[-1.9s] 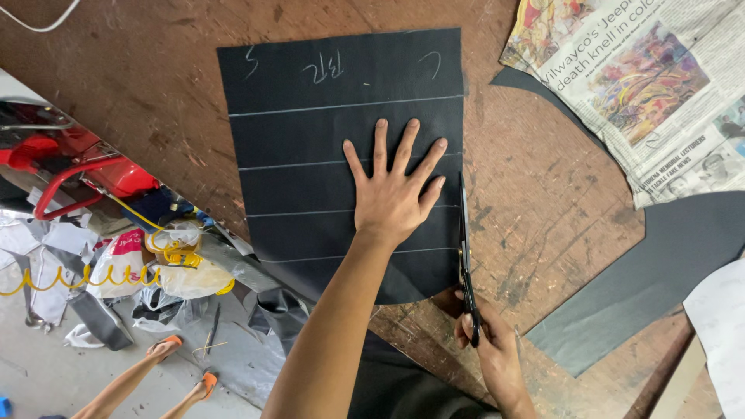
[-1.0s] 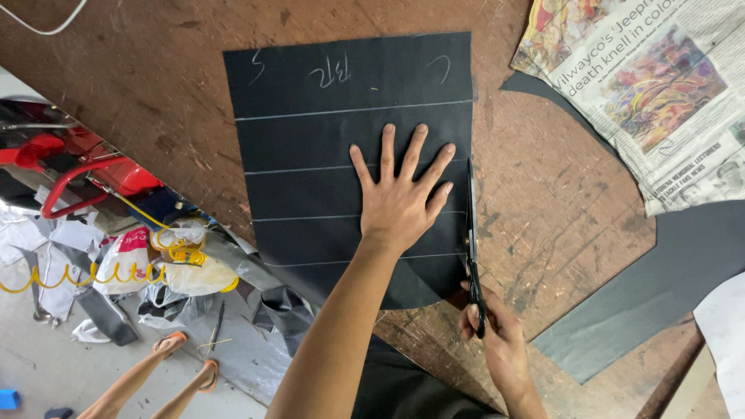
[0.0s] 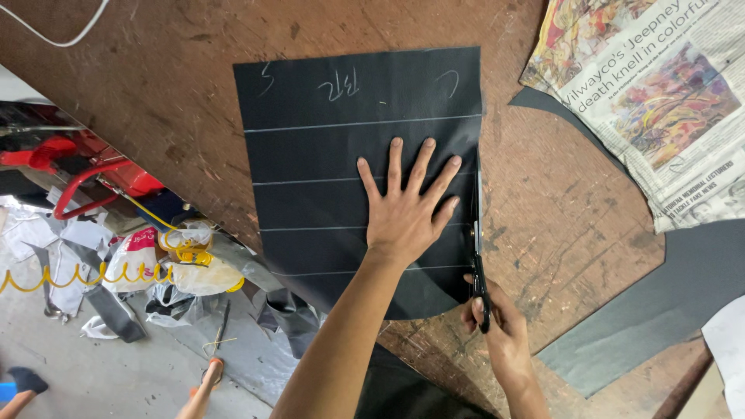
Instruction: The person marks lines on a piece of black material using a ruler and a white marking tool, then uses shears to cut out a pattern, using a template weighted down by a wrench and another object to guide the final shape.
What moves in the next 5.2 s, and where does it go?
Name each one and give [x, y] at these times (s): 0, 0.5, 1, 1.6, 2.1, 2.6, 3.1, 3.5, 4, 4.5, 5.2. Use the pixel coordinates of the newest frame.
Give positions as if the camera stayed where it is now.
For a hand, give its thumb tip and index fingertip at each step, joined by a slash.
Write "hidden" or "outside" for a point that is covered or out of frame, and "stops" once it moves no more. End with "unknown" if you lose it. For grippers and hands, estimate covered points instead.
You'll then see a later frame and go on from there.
black-handled tailor's shears: [477, 242] [476, 238] [478, 222] [479, 195] [478, 186] [491, 192] [558, 276] [536, 283] stops
black panel with chalk lines: [361, 184] [358, 183] [358, 186] [356, 180] [356, 182] [359, 181] [365, 171] [353, 194] [361, 186] [347, 175] [414, 204]
thin trimmed strip: hidden hidden hidden hidden hidden [524, 137] [524, 137] [524, 137] [483, 62] hidden hidden
left hand: [455, 204]/[458, 162] [455, 203]/[455, 161] [456, 205]/[456, 161] [456, 203]/[456, 159] [453, 203]/[452, 158] [456, 198]/[455, 156] [442, 181]/[442, 152] [441, 116]/[452, 85] [419, 15]/outside [332, 153]/[312, 111] [368, 199]/[358, 178]
right hand: [475, 295]/[468, 279] [472, 288]/[466, 272] [475, 276]/[469, 261] [474, 254]/[467, 239] [472, 242]/[467, 227] [487, 245]/[478, 233] [538, 326]/[526, 311] [504, 336]/[536, 322] [422, 284]/[446, 249] [427, 269]/[448, 258] [480, 333]/[490, 325]

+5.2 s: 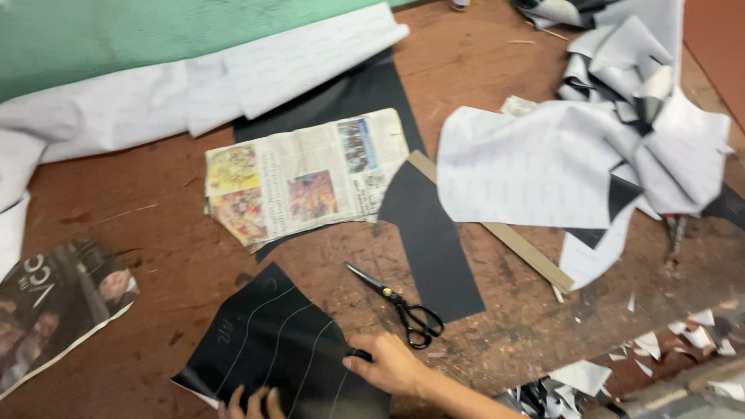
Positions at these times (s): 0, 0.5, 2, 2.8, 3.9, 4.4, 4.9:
black-handled tailor's shears: [393, 298] [393, 298] [414, 280] [388, 310] stops
black panel with chalk lines: [279, 355] [477, 290] [691, 37] hidden hidden [673, 92] [673, 92]
large newspaper pattern: [305, 177] [305, 177] [305, 177] [305, 177] [419, 272] [435, 315] [535, 312]
wide white-backed cut panel: [530, 165] [530, 165] [693, 58] hidden hidden [656, 118] [656, 118]
left hand: [279, 385]/[260, 383] [479, 347]/[455, 300] [471, 296]/[437, 286] [393, 250]/[355, 244] [364, 299]/[339, 266] [381, 333]/[378, 319] [507, 288]/[507, 228]
right hand: [348, 365]/[354, 354] [539, 266]/[518, 264] [712, 116]/[720, 110] [484, 295]/[467, 288] [466, 259]/[440, 258] [496, 311]/[508, 264] [550, 323]/[531, 292]

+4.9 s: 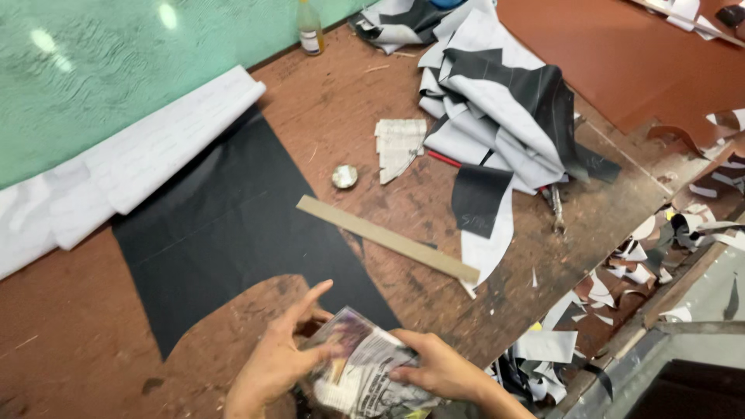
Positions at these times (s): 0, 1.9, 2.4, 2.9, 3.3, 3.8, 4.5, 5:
black-handled tailor's shears: [297, 375] [297, 375] [297, 375] [297, 375] [224, 416] outside stops
large newspaper pattern: [367, 370] outside outside outside outside stops
long tan ruler: [388, 239] [388, 239] [388, 239] [388, 239] [388, 239] [388, 239] [263, 224] [134, 325]
long curved white-and-black template: [484, 221] [484, 221] [484, 221] [484, 221] [479, 220] [535, 170] [589, 252] [355, 236]
left hand: [339, 351]/[334, 286] outside outside outside [245, 416]/[214, 402] [344, 273]/[341, 239] [266, 230]/[259, 210] [174, 310]/[153, 295]

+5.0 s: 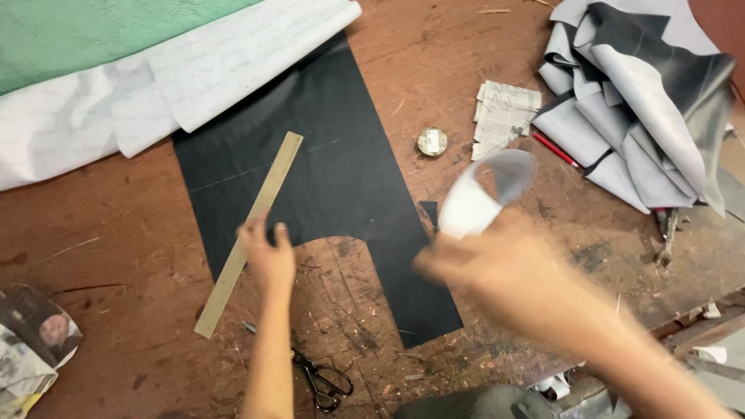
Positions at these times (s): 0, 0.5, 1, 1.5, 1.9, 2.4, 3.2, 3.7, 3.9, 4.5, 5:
long tan ruler: [249, 233] [266, 233] [266, 233] [266, 233] [266, 233] [266, 233] [266, 233] [266, 233] [266, 233] [260, 230] [351, 223]
long curved white-and-black template: [483, 198] [403, 234] [414, 239] [413, 233] [414, 234] [414, 235] [414, 231] stops
left hand: [283, 227]/[266, 209] [406, 255]/[388, 214] [409, 285]/[384, 243] [410, 285]/[382, 244] [409, 286]/[387, 248] [407, 286]/[385, 248] [410, 285]/[384, 242] [408, 283]/[380, 239] [404, 286]/[378, 241] [253, 267]/[231, 249] [350, 241]/[348, 231]
right hand: [475, 279]/[433, 265] [443, 357]/[422, 323] [479, 311]/[480, 289] [466, 316]/[471, 282] [462, 318]/[467, 283] [462, 322]/[463, 285] [462, 316]/[462, 280] [462, 313]/[463, 278] [464, 312]/[467, 277] [477, 291]/[480, 269] [471, 284]/[475, 264]

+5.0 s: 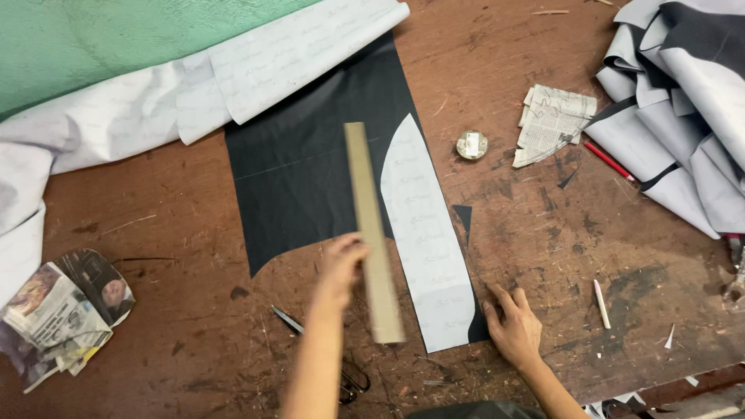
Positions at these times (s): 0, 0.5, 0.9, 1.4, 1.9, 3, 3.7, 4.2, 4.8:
black-handled tailor's shears: [300, 331] [300, 331] [300, 331] [323, 364] [349, 343] [435, 275] [435, 275] [435, 275] [489, 279]
long tan ruler: [372, 233] [422, 240] [432, 251] [508, 236] [533, 242] stops
long curved white-and-black template: [427, 236] [427, 236] [427, 236] [427, 236] [427, 236] [422, 229] [407, 220] [409, 221] [427, 236]
round metal weight: [471, 145] [471, 145] [471, 145] [471, 145] [471, 145] [471, 145] [395, 159] [409, 196] [409, 196]
left hand: [369, 250]/[369, 240] [423, 270]/[423, 264] [436, 282]/[432, 274] [323, 312]/[308, 297] [352, 318]/[325, 297] [404, 244]/[394, 224] [396, 242]/[388, 223] [399, 245]/[391, 226] [405, 257]/[397, 238]
right hand: [486, 308]/[493, 288] [488, 313]/[492, 295] [460, 320]/[460, 307] [543, 334]/[541, 322] [558, 322]/[567, 308] [473, 197]/[494, 153] [401, 159]/[405, 169] [452, 211]/[454, 209] [480, 279]/[496, 276]

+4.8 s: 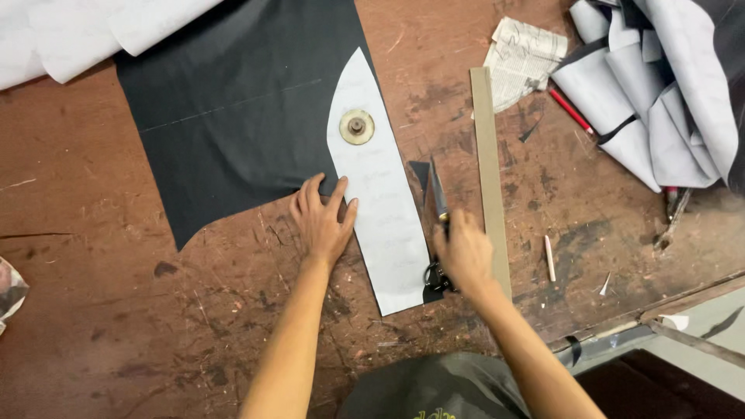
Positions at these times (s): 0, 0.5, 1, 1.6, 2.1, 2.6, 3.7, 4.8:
black-handled tailor's shears: [443, 225] [465, 232] [462, 238] [462, 238] [462, 238] [457, 247] [399, 385] [399, 384]
long curved white-and-black template: [378, 186] [386, 187] [390, 199] [385, 200] [381, 201] [378, 208] [380, 240] [381, 245]
steel combination wrench: [699, 255] [699, 255] [699, 255] [640, 261] [392, 234] [385, 237] stops
left hand: [354, 207]/[344, 184] [393, 307]/[382, 271] [399, 310]/[385, 274] [398, 315]/[383, 277] [398, 313]/[382, 272] [379, 313]/[370, 284] [380, 313]/[385, 262] [381, 314]/[384, 261]
right hand: [435, 228]/[451, 225] [465, 287]/[464, 273] [624, 270]/[641, 263] [609, 273]/[606, 281] [396, 256]/[406, 253] [462, 289]/[480, 276] outside outside/[406, 417]

